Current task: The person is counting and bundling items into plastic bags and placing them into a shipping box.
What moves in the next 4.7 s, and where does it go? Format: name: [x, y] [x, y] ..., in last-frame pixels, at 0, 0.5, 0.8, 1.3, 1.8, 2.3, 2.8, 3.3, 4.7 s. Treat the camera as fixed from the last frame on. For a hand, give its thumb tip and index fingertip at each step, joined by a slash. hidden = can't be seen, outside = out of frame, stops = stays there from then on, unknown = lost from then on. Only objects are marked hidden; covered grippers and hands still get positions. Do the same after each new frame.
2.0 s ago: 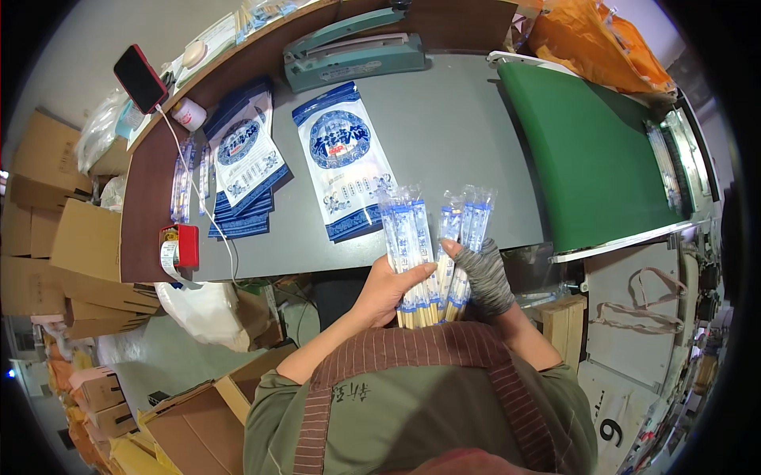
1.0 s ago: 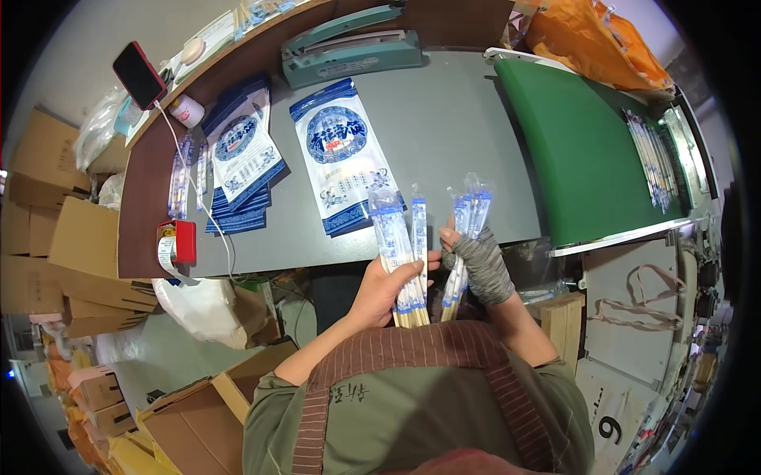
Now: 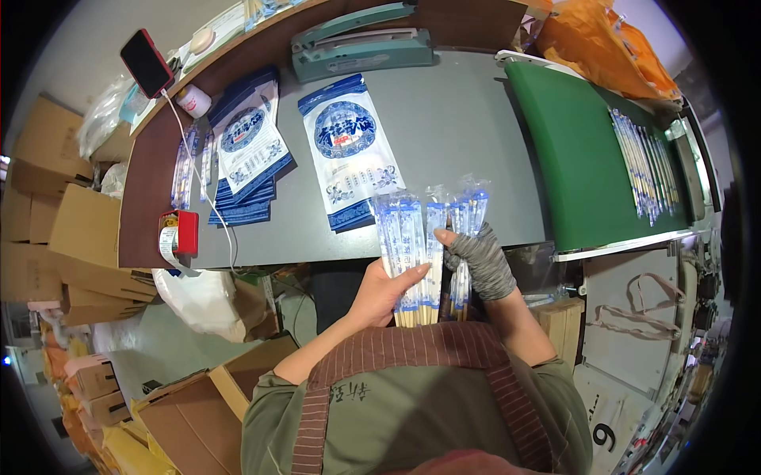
bundle of wrapped chopsticks: [428, 253] [432, 253] [431, 250] [432, 251] [431, 254] [431, 255] [428, 255] [429, 256] [463, 251]
left hand: [423, 268]/[427, 255] [431, 270]/[431, 252] [433, 270]/[430, 243] [431, 269]/[426, 247] [422, 265]/[424, 252] [424, 259]/[427, 247] [422, 262]/[424, 252] [419, 259]/[419, 247] [465, 289]/[468, 277]
right hand: [442, 234]/[441, 232] [447, 239]/[444, 224] [448, 238]/[442, 224] [448, 242]/[444, 221] [445, 234]/[435, 218] [443, 238]/[437, 225] [441, 238]/[440, 216] [444, 237]/[436, 218] [505, 242]/[529, 206]

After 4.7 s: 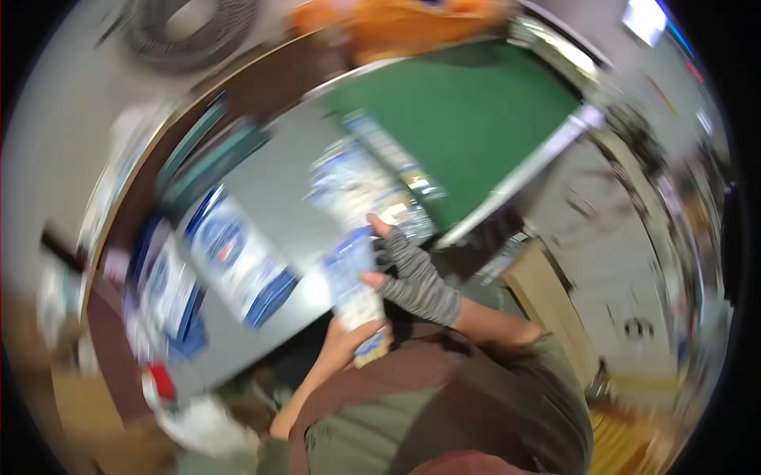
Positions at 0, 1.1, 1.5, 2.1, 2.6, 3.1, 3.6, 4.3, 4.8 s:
bundle of wrapped chopsticks: [356, 292] [385, 251] [347, 265] [312, 252] [310, 245] [312, 247] [310, 246] [311, 247] [305, 257]
a few wrapped chopsticks: [143, 322] [143, 322] [143, 322] [143, 300] [140, 296] [139, 293] [139, 294] [141, 303] [281, 269]
left hand: [375, 322]/[376, 308] [414, 272]/[411, 260] [338, 313]/[340, 312] [154, 293]/[142, 301] [145, 303]/[143, 301] [145, 302]/[139, 300] [143, 301]/[142, 298] [143, 316]/[143, 316] [298, 278]/[288, 272]
right hand: [374, 267]/[380, 221] [548, 243]/[550, 226] [338, 256]/[322, 248] [311, 247]/[294, 249] [312, 249]/[293, 249] [311, 251]/[299, 253] [310, 252]/[300, 252] [310, 256]/[302, 256] [292, 252]/[286, 249]

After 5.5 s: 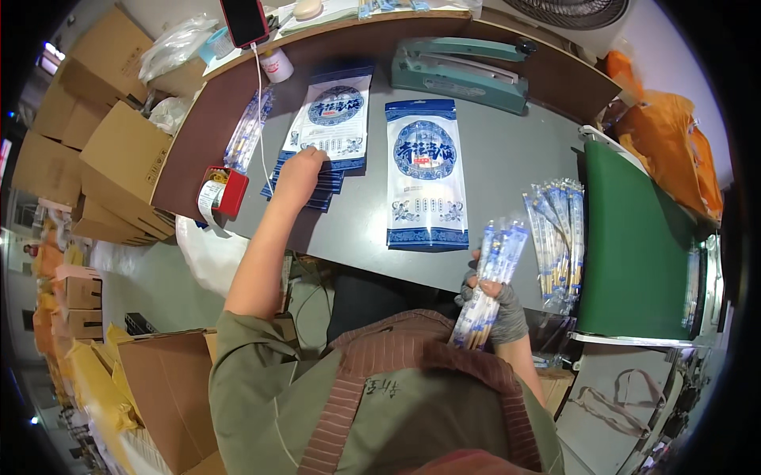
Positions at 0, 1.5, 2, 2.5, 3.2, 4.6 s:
bundle of wrapped chopsticks: [490, 285] [496, 299] [546, 286] [538, 303] [496, 282] hidden
blue and white plastic bag: [334, 116] [377, 130] [516, 176] [489, 176] [481, 195] [545, 138]
left hand: [317, 171]/[320, 158] [415, 162]/[423, 142] [494, 237]/[493, 233] [474, 249]/[482, 231] [469, 252]/[470, 246] [525, 102]/[535, 90]
right hand: [486, 287]/[471, 255] [472, 331]/[468, 300] [522, 298]/[533, 276] [520, 313]/[528, 292] [493, 315]/[522, 289] [590, 148]/[586, 122]

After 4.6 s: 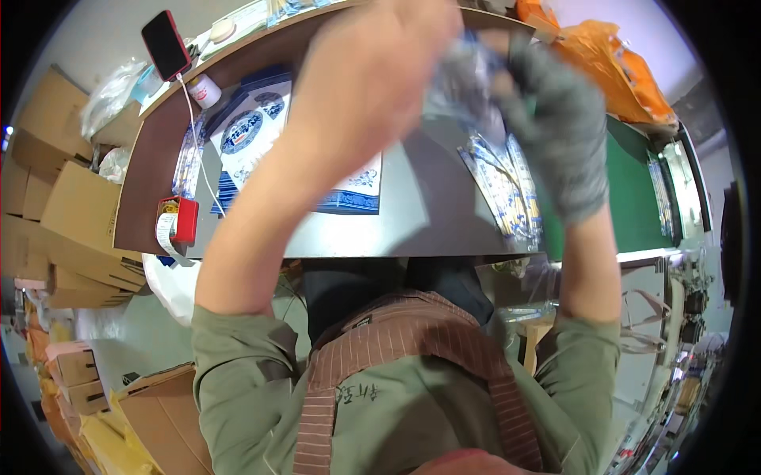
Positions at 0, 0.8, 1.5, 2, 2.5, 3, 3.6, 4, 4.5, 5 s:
blue and white plastic bag: [461, 83] [425, 141] stops
blue and white plastic bag: [357, 178] [349, 137] [348, 141] [361, 170] [369, 179] [346, 157] stops
bundle of wrapped chopsticks: hidden hidden hidden hidden hidden [399, 233] [416, 270] [390, 245] [371, 267] [378, 257]
left hand: [419, 46]/[426, 33] [334, 186]/[332, 176] [355, 153]/[364, 139] [388, 231]/[391, 209] [360, 131]/[341, 123] [336, 106]/[322, 86] [418, 258]/[438, 256] [403, 253]/[411, 237] [387, 283]/[387, 254] [385, 271]/[386, 249]
right hand: [498, 71]/[487, 48] [381, 234]/[364, 211] [399, 222]/[381, 187] [368, 202]/[374, 193] [376, 220]/[373, 202] [433, 279]/[427, 245] [442, 297]/[439, 274] [423, 314]/[412, 297] [398, 250]/[387, 238] [400, 242]/[389, 232]

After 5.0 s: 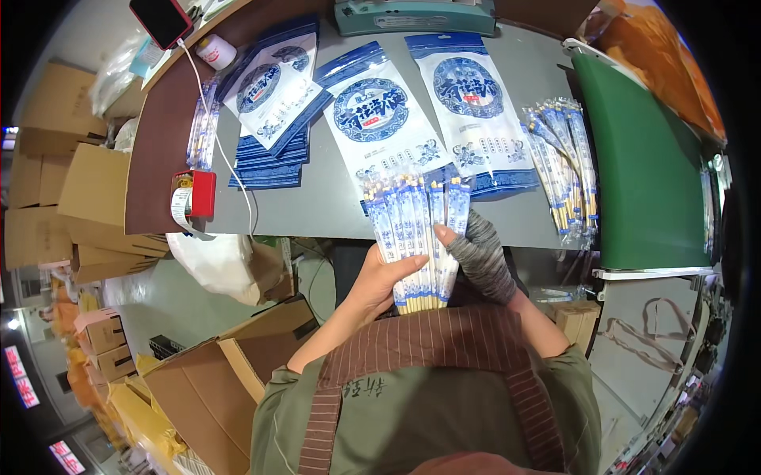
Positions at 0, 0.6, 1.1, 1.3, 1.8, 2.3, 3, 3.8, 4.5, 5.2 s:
right hand: [444, 228]/[432, 212] [446, 235]/[438, 218] [449, 245]/[439, 219] [448, 245]/[443, 215] [447, 246]/[441, 228] [451, 239]/[446, 219] [446, 247]/[435, 230] [434, 242]/[430, 226] stops

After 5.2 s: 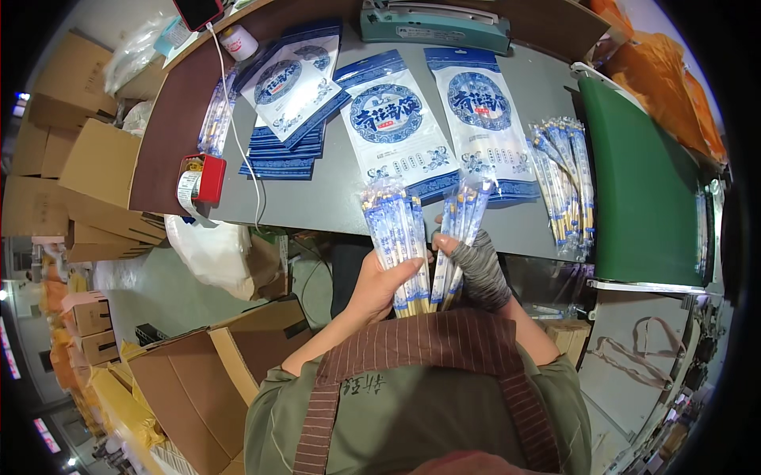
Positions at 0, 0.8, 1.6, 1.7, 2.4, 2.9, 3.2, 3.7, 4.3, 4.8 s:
right hand: [443, 240]/[437, 227] [435, 239]/[431, 227] [441, 243]/[436, 212] [438, 242]/[433, 212] [442, 239]/[440, 227] [445, 237]/[439, 221] [438, 235]/[432, 215] [441, 235]/[435, 212] [444, 239]/[438, 218] [453, 226]/[444, 205]

